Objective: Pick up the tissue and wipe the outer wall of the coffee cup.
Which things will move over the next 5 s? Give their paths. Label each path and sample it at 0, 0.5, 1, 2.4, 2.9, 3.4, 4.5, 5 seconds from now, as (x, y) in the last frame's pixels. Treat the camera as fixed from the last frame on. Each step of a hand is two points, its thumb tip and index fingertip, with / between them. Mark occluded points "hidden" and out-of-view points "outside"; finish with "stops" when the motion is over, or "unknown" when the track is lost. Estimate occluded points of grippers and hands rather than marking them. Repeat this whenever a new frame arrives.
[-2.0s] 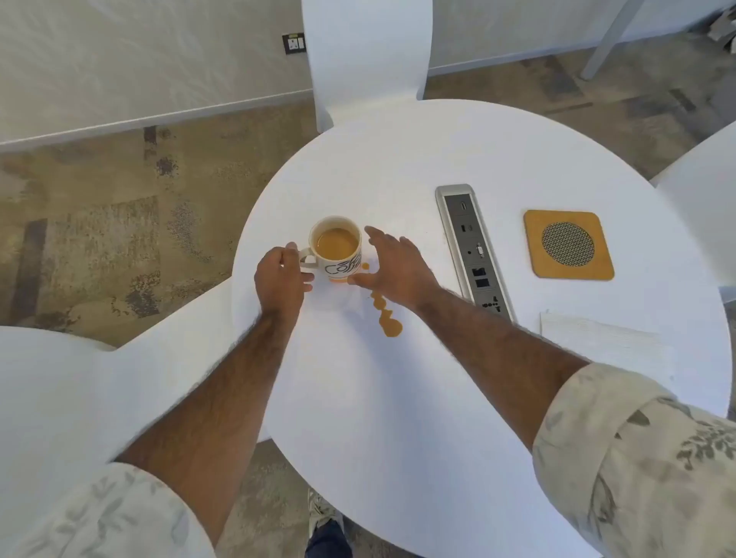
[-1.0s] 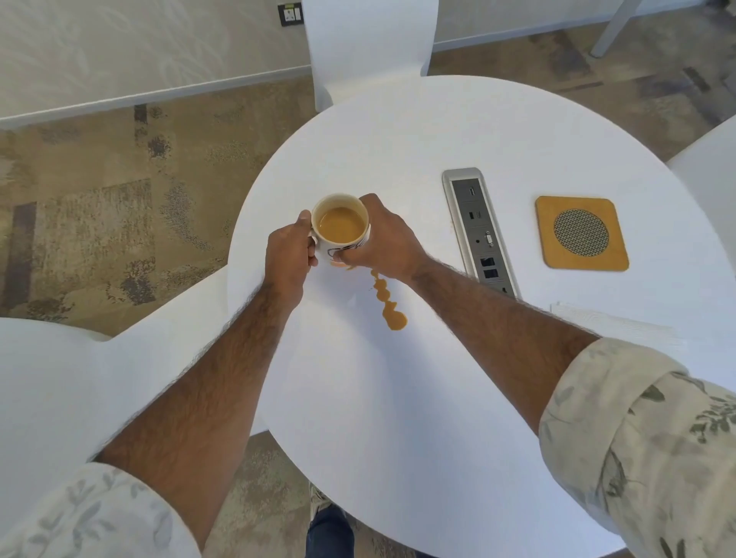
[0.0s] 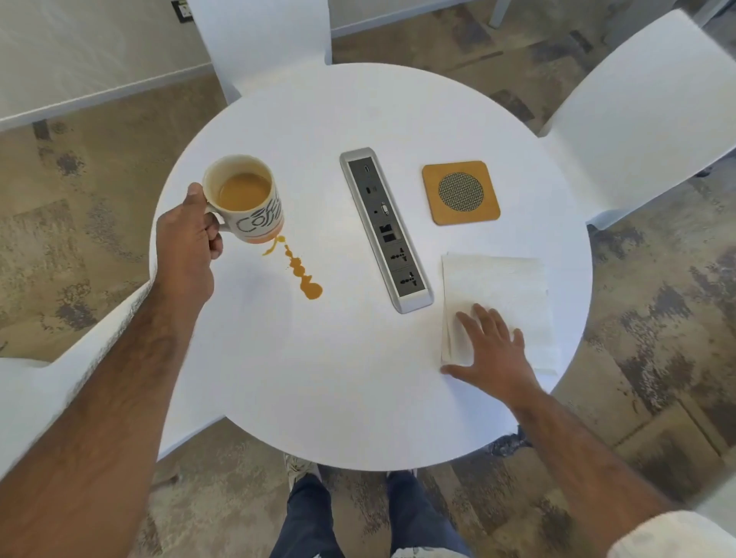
white coffee mug with orange base: (245, 200) (249, 202) (264, 204) (316, 196) (311, 192) (292, 180) (299, 187) (304, 206)
white paper tissue: (497, 311) (489, 303) (570, 231) (325, 284) (324, 278) (323, 271) (314, 100) (276, 130)
left hand: (194, 186)/(207, 210) (199, 187)/(207, 217) (200, 182)/(215, 220) (244, 171)/(254, 231) (236, 167)/(267, 207) (216, 161)/(250, 211) (222, 152)/(222, 219) (228, 168)/(235, 233)
right hand: (444, 368)/(462, 315) (488, 330)/(492, 322) (552, 216)/(545, 216) (347, 174)/(326, 177) unknown

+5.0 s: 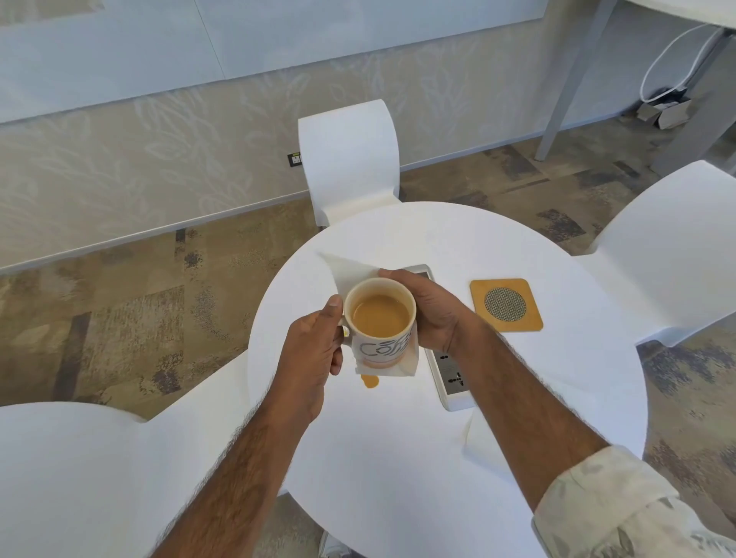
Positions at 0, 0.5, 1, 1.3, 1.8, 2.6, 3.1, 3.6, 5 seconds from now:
white coffee mug with orange base: (379, 322) (373, 301) (362, 297) (354, 294) (355, 299) (350, 297) (348, 298) (343, 294) (346, 268)
white paper tissue: (366, 274) (378, 347) (377, 345) (397, 323) (402, 302) (361, 354) (365, 346) (353, 350) (375, 267)
left hand: (337, 297)/(336, 336) (330, 286)/(338, 323) (317, 286)/(324, 324) (310, 286)/(324, 314) (308, 287)/(327, 312) (304, 286)/(319, 309) (304, 284)/(313, 314) (301, 282)/(309, 314) (318, 258)/(326, 278)
right hand: (381, 273)/(360, 292) (402, 297)/(360, 299) (407, 313)/(358, 311) (430, 314)/(392, 309) (432, 294)/(408, 287) (387, 299)/(372, 285) (393, 301)/(360, 294) (383, 308)/(346, 304) (376, 249)/(366, 252)

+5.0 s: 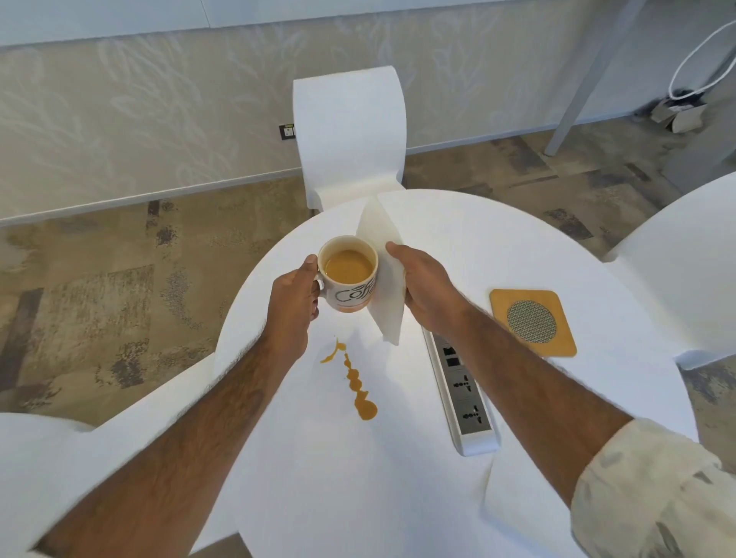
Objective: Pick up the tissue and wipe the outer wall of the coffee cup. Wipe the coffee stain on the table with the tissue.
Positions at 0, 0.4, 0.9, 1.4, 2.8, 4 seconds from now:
white coffee mug with orange base: (348, 274) (344, 276) (340, 283) stops
white paper tissue: (386, 274) (372, 275) (368, 283) (400, 272) (359, 369) (346, 400)
left hand: (310, 257)/(320, 284) (317, 263)/(313, 282) (315, 271)/(307, 288) (316, 274)/(308, 292) (332, 408)/(332, 388) (310, 416)/(330, 408)
right hand: (389, 249)/(376, 252) (376, 260)/(364, 262) (367, 265)/(359, 268) (412, 258)/(403, 273) (345, 408)/(334, 387) (366, 398)/(365, 399)

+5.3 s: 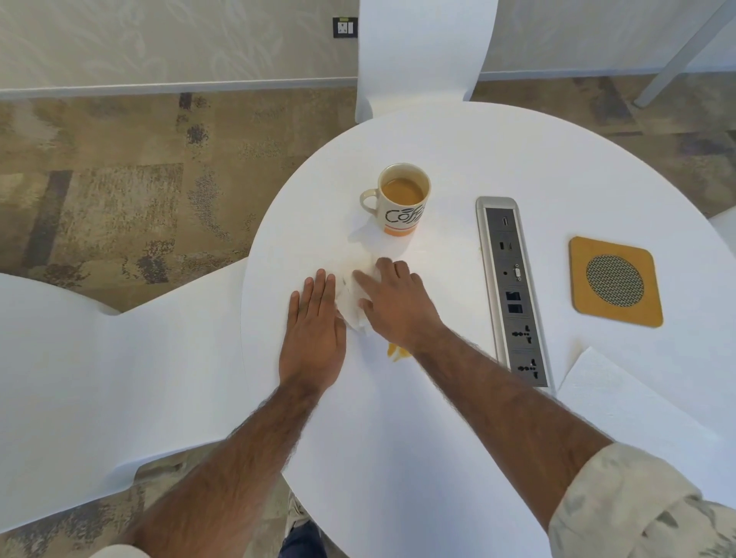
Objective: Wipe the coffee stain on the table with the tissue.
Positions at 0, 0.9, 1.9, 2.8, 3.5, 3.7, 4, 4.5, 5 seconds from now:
white paper tissue: (358, 301) (414, 342) (414, 364) (529, 505) (540, 496) stops
white paper tissue: (635, 420) (635, 420) (635, 420) (635, 420) (635, 420) (673, 462) (699, 438) (453, 346) (387, 318)
left hand: (331, 313)/(327, 280) (337, 312)/(332, 284) (336, 312)/(332, 284) (336, 314)/(330, 286) (334, 313)/(330, 286) (334, 313)/(330, 286) (336, 314)/(330, 286) (335, 308)/(330, 285) (309, 291)/(310, 267)
right hand: (369, 305)/(366, 279) (423, 349)/(408, 331) (428, 390)/(418, 390) (525, 497)/(530, 486) (564, 463)/(596, 410) (584, 443)/(605, 405) (653, 428)/(657, 392) (416, 330)/(446, 295) (352, 309)/(400, 272)

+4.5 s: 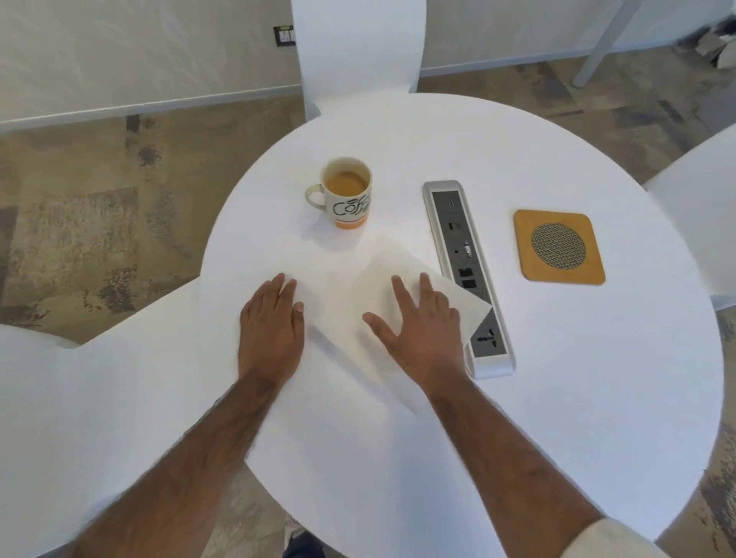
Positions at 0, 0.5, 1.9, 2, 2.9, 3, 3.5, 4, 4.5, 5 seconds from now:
white paper tissue: (400, 322) (346, 307) (334, 307) (330, 314) (357, 353) (322, 373) (367, 304) (380, 303) (342, 369) (377, 402)
left hand: (293, 306)/(287, 285) (262, 292)/(262, 268) (271, 283)/(269, 259) (305, 283)/(307, 255) (379, 363)/(367, 320) (351, 381)/(339, 337) (387, 319)/(389, 273) (377, 317)/(383, 276) (354, 396)/(349, 347) (301, 338)/(300, 306)
right hand: (372, 316)/(400, 279) (310, 305)/(354, 263) (309, 310)/(316, 274) (301, 324)/(302, 286) (367, 310)/(371, 287) (348, 325)/(353, 297) (355, 283)/(355, 259) (360, 287)/(367, 258) (328, 362)/(336, 325) (329, 380)/(390, 349)

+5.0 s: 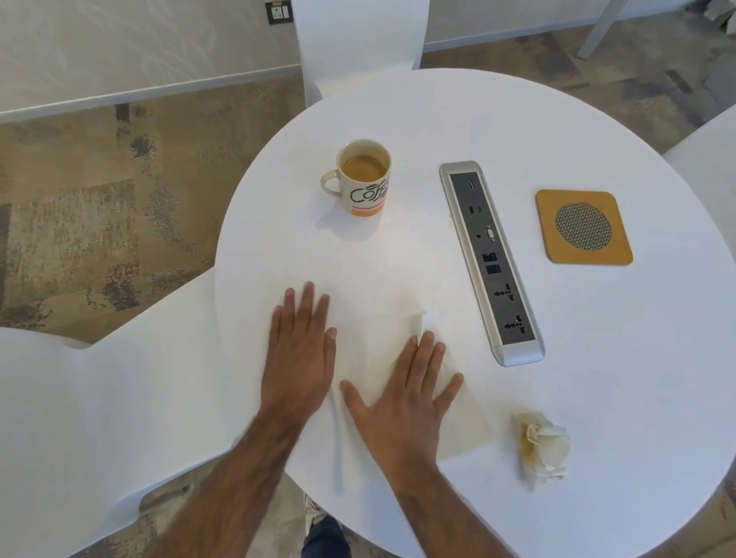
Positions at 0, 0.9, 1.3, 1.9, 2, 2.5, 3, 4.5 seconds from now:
white paper tissue: (412, 397) (374, 346) (400, 414) (554, 447) (553, 456) (548, 432) (569, 458) hidden
left hand: (325, 332)/(322, 299) (313, 321)/(299, 290) (313, 325)/(300, 291) (404, 345)/(411, 309) (502, 385)/(529, 355) (517, 438)/(539, 414) (554, 416)/(564, 400) (328, 333)/(323, 305)
right hand: (358, 375)/(417, 340) (337, 347)/(340, 308) (366, 409)/(361, 361) (503, 435)/(519, 386) (499, 449)/(529, 385) (534, 477)/(563, 437) (593, 433)/(579, 410) (384, 394)/(359, 367)

